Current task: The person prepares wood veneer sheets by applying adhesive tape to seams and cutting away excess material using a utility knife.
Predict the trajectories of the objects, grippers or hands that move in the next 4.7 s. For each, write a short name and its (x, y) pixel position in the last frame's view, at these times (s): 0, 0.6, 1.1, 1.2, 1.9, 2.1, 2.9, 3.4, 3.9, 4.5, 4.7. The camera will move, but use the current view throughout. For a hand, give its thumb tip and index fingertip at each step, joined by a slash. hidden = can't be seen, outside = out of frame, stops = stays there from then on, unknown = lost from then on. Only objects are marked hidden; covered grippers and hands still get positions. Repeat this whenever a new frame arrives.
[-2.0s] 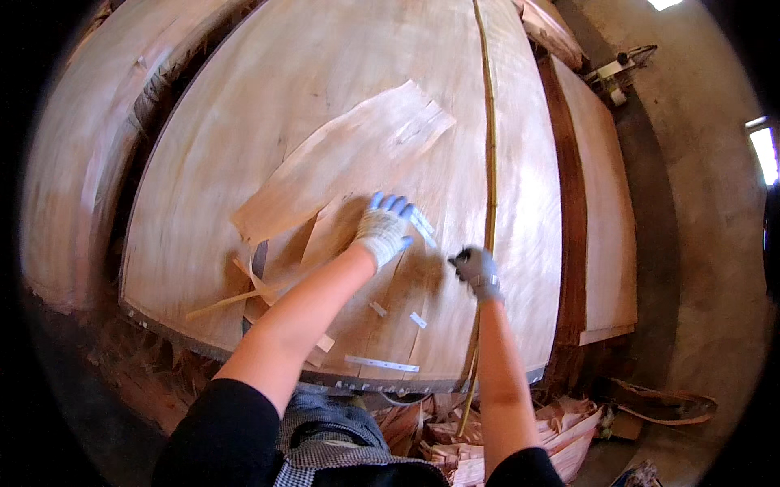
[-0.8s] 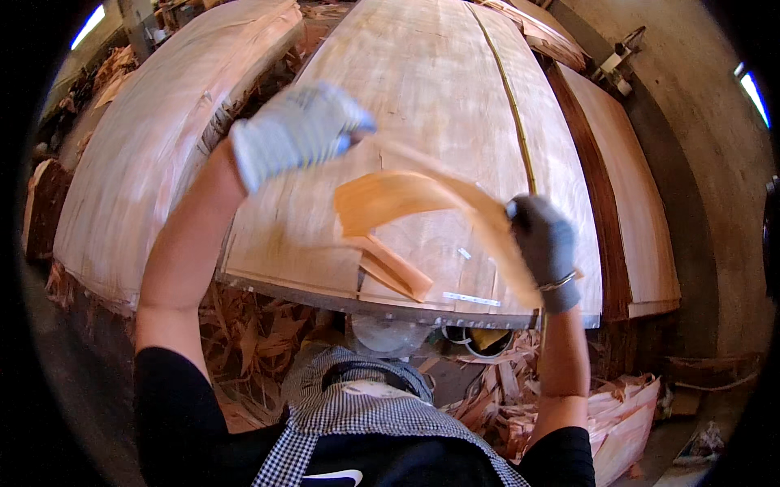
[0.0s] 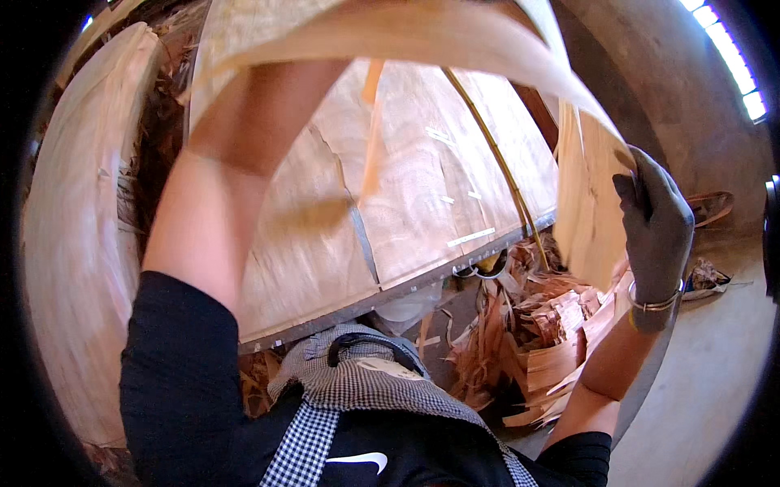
black utility knife: (625, 190) (342, 207) (395, 260) (395, 260) (405, 250) (405, 249) (345, 165) (350, 249) (354, 165) (431, 353) (391, 265)
large torn veneer piece: (487, 49) (315, 153) (327, 205) (334, 206) (353, 186) (351, 183) (331, 129) stops
left hand: (425, 50)/(428, 40) (287, 191)/(309, 196) (303, 209)/(292, 187) (306, 203)/(296, 178) unknown
right hand: (620, 180)/(627, 150) (340, 206)/(347, 201) (387, 267)/(398, 263) (387, 267)/(393, 264) (393, 256)/(399, 257) (395, 256)/(402, 256) (345, 175)/(353, 179) (359, 265)/(364, 262) (362, 181)/(367, 179) (428, 364)/(436, 360) (391, 277)/(392, 266)

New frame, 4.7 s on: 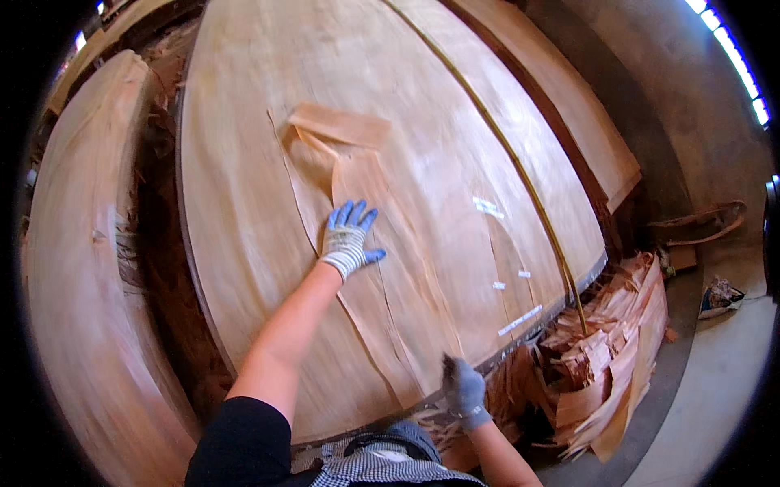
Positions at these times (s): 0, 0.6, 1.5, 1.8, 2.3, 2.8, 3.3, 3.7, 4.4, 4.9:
black utility knife: (447, 365) (388, 323) (407, 319) (417, 338) stops
large torn veneer piece: (375, 225) (341, 179) (186, 228) (222, 183) (319, 189) stops
white perforated tape strip: hidden hidden hidden hidden hidden (480, 365) (550, 422) (579, 385) (515, 365) (524, 347)
left hand: (380, 254)/(374, 211) (325, 172)/(322, 173) (178, 200)/(181, 193) (307, 109)/(291, 90) (398, 394)/(392, 380) (458, 457)/(451, 446) (544, 418)/(556, 403) (628, 402)/(629, 388) (538, 361)/(537, 358) (524, 353)/(518, 346)
right hand: (446, 373)/(446, 362) (394, 330)/(398, 325) (422, 313)/(420, 300) (494, 335)/(493, 325) (486, 383)/(484, 376) (492, 378)/(491, 373) (561, 430)/(559, 425) (606, 391)/(606, 389) (540, 387)/(534, 387) (531, 338)/(527, 338)

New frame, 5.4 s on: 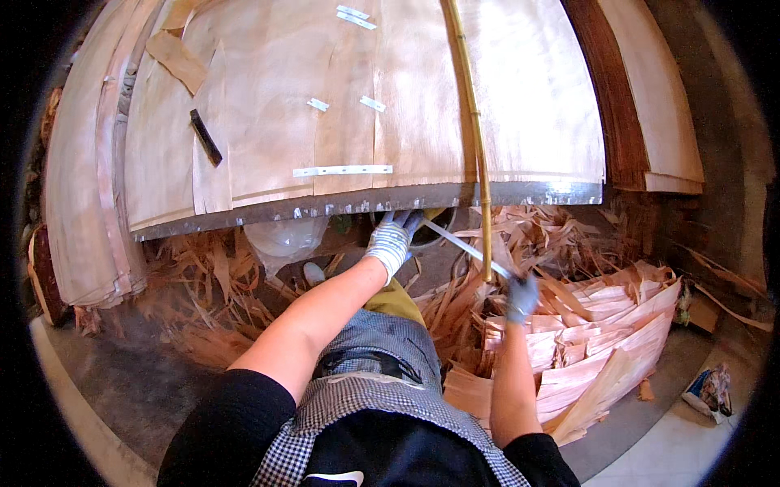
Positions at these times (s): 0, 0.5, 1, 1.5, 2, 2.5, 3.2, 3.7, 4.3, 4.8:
black utility knife: (206, 138) (206, 138) (206, 138) (206, 138) (206, 138) (206, 138) (206, 138) (206, 138) (206, 138) (203, 119)
white perforated tape strip: (466, 247) (447, 278) (447, 232) (293, 61) (278, 54) (294, 145) (278, 185) (270, 124) (283, 93) (283, 156)
left hand: (409, 251)/(419, 215) (436, 295)/(450, 263) (401, 277)/(404, 273) (232, 66)/(211, 45) (254, 61)/(258, 48) (183, 174)/(175, 159) (270, 212)/(264, 185) (261, 146)/(253, 124) (230, 104)/(223, 89) (248, 148)/(249, 131)
right hand: (514, 278)/(515, 278) (457, 278)/(446, 279) (508, 176)/(497, 179) (257, 39)/(264, 46) (276, 44)/(291, 44) (242, 184)/(253, 185) (282, 182)/(295, 171) (283, 122)/(293, 120) (262, 65)/(273, 63) (278, 140)/(281, 141)

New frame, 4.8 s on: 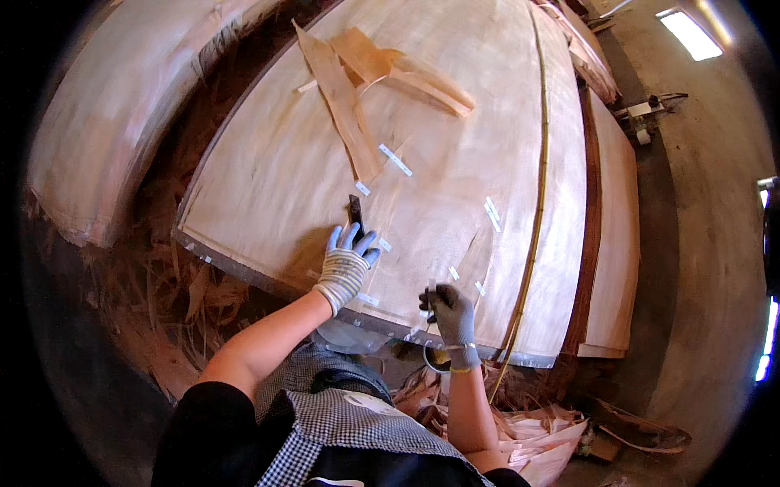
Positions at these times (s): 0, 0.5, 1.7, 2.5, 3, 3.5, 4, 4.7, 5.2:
black utility knife: (355, 215) (404, 356) (100, 91) (299, 67) (353, 76) (443, 8) outside (357, 18) (374, 13)
large torn veneer piece: (396, 69) (396, 69) (396, 69) (396, 69) (396, 78) (438, 15) outside outside outside
long narrow veneer strip: (341, 103) (341, 103) (341, 103) (335, 104) (317, 97) (351, 32) outside (352, 45) (324, 36)
white perforated tape strip: (429, 304) hidden (96, 115) (189, 13) outside outside outside outside outside
left hand: (370, 261)/(375, 247) (386, 376)/(395, 376) (174, 100)/(181, 95) (246, 2)/(250, 4) outside outside outside/(430, 0) outside/(429, 3) outside
right hand: (432, 293)/(428, 291) (412, 362)/(390, 350) (94, 116)/(106, 113) (305, 99)/(310, 95) (340, 97)/(352, 99) (430, 27)/(438, 32) outside (345, 27)/(350, 34) (355, 30)/(358, 33)

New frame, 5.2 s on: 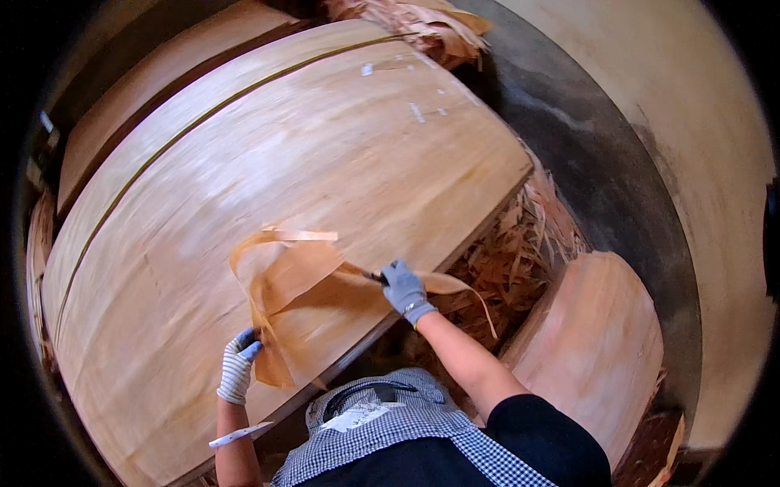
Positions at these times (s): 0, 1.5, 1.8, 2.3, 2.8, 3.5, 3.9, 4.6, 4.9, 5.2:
black utility knife: (375, 278) (578, 191) (563, 152) (547, 88) (560, 101) (519, 170) (519, 171) (530, 160) (511, 188) (501, 206)
large torn veneer piece: (290, 278) (413, 155) stops
long narrow veneer strip: (427, 282) (547, 148) (540, 109) (552, 120) (530, 118) (492, 201) (490, 203) (479, 214) stops
white perforated tape strip: (240, 433) (500, 169) (540, 172) (571, 193) (565, 200) (525, 247) (543, 251) (539, 251) (540, 244) (540, 243)
left hand: (259, 345)/(260, 331) (535, 149)/(525, 139) (548, 129)/(544, 127) (555, 143)/(552, 140) (527, 119)/(521, 117) (488, 197)/(484, 178) (509, 207)/(496, 193) (503, 207)/(494, 195) (499, 207)/(483, 207) (500, 209)/(482, 206)
right hand: (387, 285)/(387, 276) (577, 193)/(578, 189) (563, 151)/(561, 144) (548, 95)/(542, 97) (555, 110)/(553, 111) (516, 176)/(519, 179) (517, 177)/(520, 179) (534, 162)/(531, 159) (517, 186)/(512, 182) (504, 194)/(499, 194)

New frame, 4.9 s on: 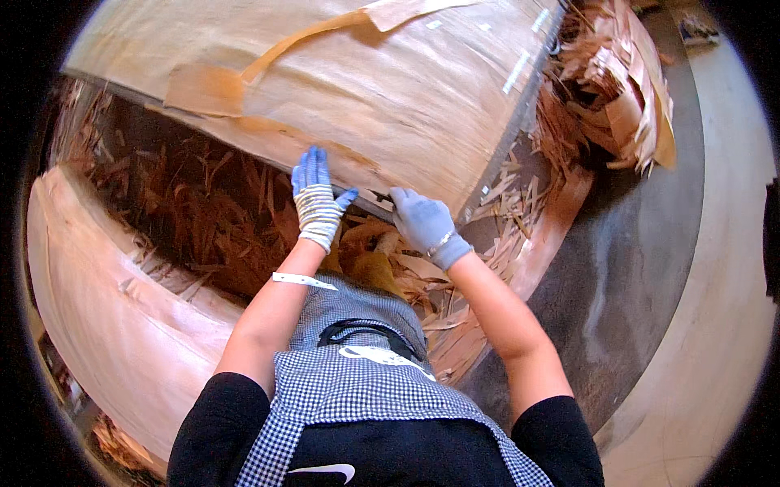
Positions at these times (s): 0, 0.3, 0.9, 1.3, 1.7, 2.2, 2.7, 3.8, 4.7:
black utility knife: (385, 197) (346, 190) (489, 268) (392, 216) (395, 219) (398, 220) (397, 218) (336, 297) (384, 210)
long narrow veneer strip: (311, 149) (311, 149) (311, 149) (311, 149) (260, 136) (291, 125) (291, 125) hidden hidden
white perforated tape strip: (303, 281) (309, 284) (301, 280) (287, 269) (235, 231) (243, 259) (251, 265) hidden hidden
left hand: (353, 194)/(320, 150) (353, 200)/(326, 151) (352, 198)/(333, 153) (329, 170)/(321, 135) (266, 114)/(266, 86) (296, 165)/(297, 168) (296, 173)/(298, 174) (363, 212)/(381, 197) (363, 215)/(377, 191)
right hand: (397, 210)/(400, 199) (372, 189)/(369, 182) (491, 279)/(492, 271) (403, 227)/(404, 216) (402, 233)/(405, 213) (404, 232)/(406, 212) (401, 230)/(406, 212) (322, 306)/(316, 290) (386, 212)/(394, 209)

